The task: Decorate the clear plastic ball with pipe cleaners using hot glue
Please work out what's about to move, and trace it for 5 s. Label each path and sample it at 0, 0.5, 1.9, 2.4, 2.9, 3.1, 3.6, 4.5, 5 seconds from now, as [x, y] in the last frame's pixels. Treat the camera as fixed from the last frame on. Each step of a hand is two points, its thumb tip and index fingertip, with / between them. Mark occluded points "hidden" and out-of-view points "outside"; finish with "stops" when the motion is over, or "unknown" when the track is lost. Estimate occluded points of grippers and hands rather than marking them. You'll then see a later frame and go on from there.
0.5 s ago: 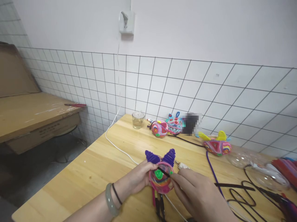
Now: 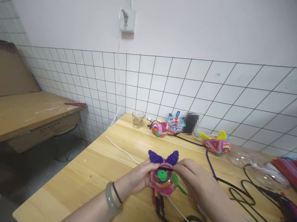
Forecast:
decorated plastic ball with purple fins: [163, 178] [164, 177] [163, 172] [163, 171] [163, 169] [163, 170] [163, 183] [163, 189] [164, 190]
black pipe cleaner: [170, 170] [170, 167] [169, 165] [167, 168] [167, 168] [167, 170] [167, 186] [168, 193] [167, 197]
left hand: [160, 165]/[167, 163] [162, 169]/[167, 159] [161, 161]/[167, 157] [159, 159]/[166, 157] [156, 158]/[163, 157] [156, 158]/[163, 156] [162, 168]/[168, 160] [165, 174]/[172, 173] [167, 176]/[173, 171]
right hand: [183, 174]/[170, 170] [178, 172]/[171, 170] [178, 174]/[171, 174] [180, 179]/[167, 175] [183, 187]/[169, 178] [184, 189]/[171, 188] [181, 193]/[173, 201] [178, 195]/[172, 204] [179, 200]/[177, 202]

